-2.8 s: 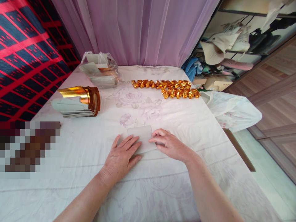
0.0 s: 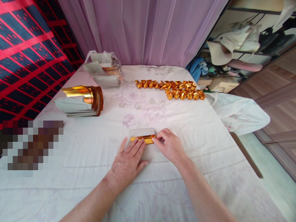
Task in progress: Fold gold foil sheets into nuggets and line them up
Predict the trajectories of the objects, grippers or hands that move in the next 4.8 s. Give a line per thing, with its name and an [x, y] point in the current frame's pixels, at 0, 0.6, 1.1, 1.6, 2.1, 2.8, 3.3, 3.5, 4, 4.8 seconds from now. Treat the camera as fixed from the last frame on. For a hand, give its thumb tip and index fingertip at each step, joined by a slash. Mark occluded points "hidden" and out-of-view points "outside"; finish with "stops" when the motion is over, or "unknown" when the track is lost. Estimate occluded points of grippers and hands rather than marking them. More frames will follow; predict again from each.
left hand: [148, 161]/[147, 144] [147, 161]/[145, 144] [147, 160]/[146, 144] [147, 159]/[146, 143] [146, 159]/[145, 144] [146, 158]/[147, 145] [147, 158]/[147, 145] [147, 158]/[147, 145] [144, 158]/[145, 146] [132, 161]/[134, 147]
right hand: [155, 138]/[158, 142] [155, 138]/[157, 141] [154, 139]/[152, 138] [149, 141]/[152, 139] [156, 141]/[153, 139] [150, 139]/[145, 139] [157, 140]/[151, 136] [154, 139]/[152, 137] stops

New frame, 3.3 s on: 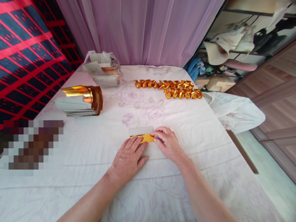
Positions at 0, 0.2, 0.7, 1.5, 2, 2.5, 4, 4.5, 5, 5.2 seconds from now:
left hand: [146, 155]/[146, 143] [146, 155]/[147, 143] [143, 156]/[144, 144] [132, 158]/[133, 145] [134, 157]/[134, 145] [134, 157]/[133, 146] [135, 150]/[136, 139] [135, 151]/[137, 143] [139, 148]/[138, 146] [138, 147]/[139, 145]
right hand: [156, 138]/[150, 135] [153, 137]/[151, 135] [152, 137]/[151, 135] [153, 137]/[151, 135] [137, 152]/[135, 144] [158, 148]/[154, 140] [149, 150]/[148, 136] [151, 144]/[148, 134] [147, 145]/[144, 139] [142, 147]/[140, 145]

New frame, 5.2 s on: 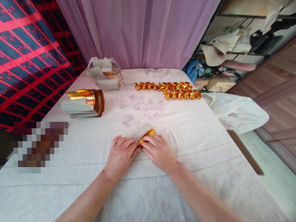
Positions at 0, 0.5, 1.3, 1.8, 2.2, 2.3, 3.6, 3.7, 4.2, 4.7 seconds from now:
left hand: [139, 147]/[139, 145] [135, 145]/[137, 144] [134, 150]/[140, 144] [135, 149]/[140, 144] [135, 150]/[140, 144] [134, 150]/[141, 144] [134, 149]/[140, 144] stops
right hand: [142, 147]/[140, 145] [143, 144]/[141, 145] [145, 141]/[145, 145] [146, 141]/[146, 144] [145, 141]/[146, 144] [145, 141]/[146, 144] [143, 141]/[144, 142] [145, 141]/[144, 143] stops

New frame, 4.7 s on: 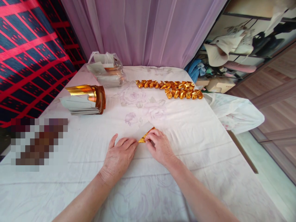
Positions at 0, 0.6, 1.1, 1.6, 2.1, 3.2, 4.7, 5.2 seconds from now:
gold foil sheet with grey backing: [143, 134] [143, 135] [144, 136] [143, 136] [145, 135] [145, 134] [143, 141] [143, 141]
left hand: [134, 147]/[138, 145] [134, 148]/[139, 145] [136, 149]/[142, 143] [138, 151]/[140, 144] [137, 145]/[137, 140] [141, 142]/[140, 138] [138, 146]/[139, 140] [142, 146]/[138, 140]
right hand: [148, 141]/[144, 142] [147, 141]/[144, 140] [144, 140]/[145, 140] [156, 140]/[148, 139] [158, 141]/[150, 136] [155, 139]/[152, 135] [149, 145]/[150, 147] [151, 144]/[150, 147]

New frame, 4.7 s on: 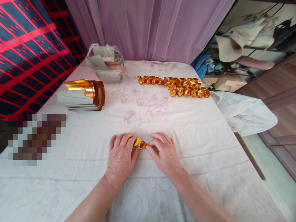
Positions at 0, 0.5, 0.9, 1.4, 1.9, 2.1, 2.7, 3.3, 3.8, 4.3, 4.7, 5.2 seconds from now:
left hand: [137, 146]/[137, 139] [140, 146]/[137, 139] [140, 145]/[137, 139] [139, 146]/[138, 139] [143, 162]/[146, 149] [144, 162]/[146, 149] [145, 161]/[146, 149] [144, 160]/[146, 148] [144, 161]/[146, 149] [140, 161]/[143, 150] stops

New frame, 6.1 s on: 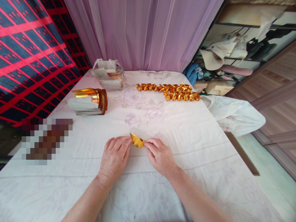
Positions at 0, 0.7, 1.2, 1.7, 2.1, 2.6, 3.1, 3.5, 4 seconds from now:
left hand: [127, 147]/[132, 140] [132, 140]/[135, 135] [134, 140]/[135, 136] [135, 142]/[136, 139] [136, 143]/[137, 142] [135, 142]/[133, 144] [136, 139]/[132, 143] [136, 139]/[132, 142] [135, 141]/[130, 145]
right hand: [150, 148]/[142, 145] [149, 147]/[143, 142] [147, 145]/[143, 140] [148, 143]/[144, 140] [150, 143]/[145, 142] [151, 141]/[148, 142] [150, 139]/[148, 141] stops

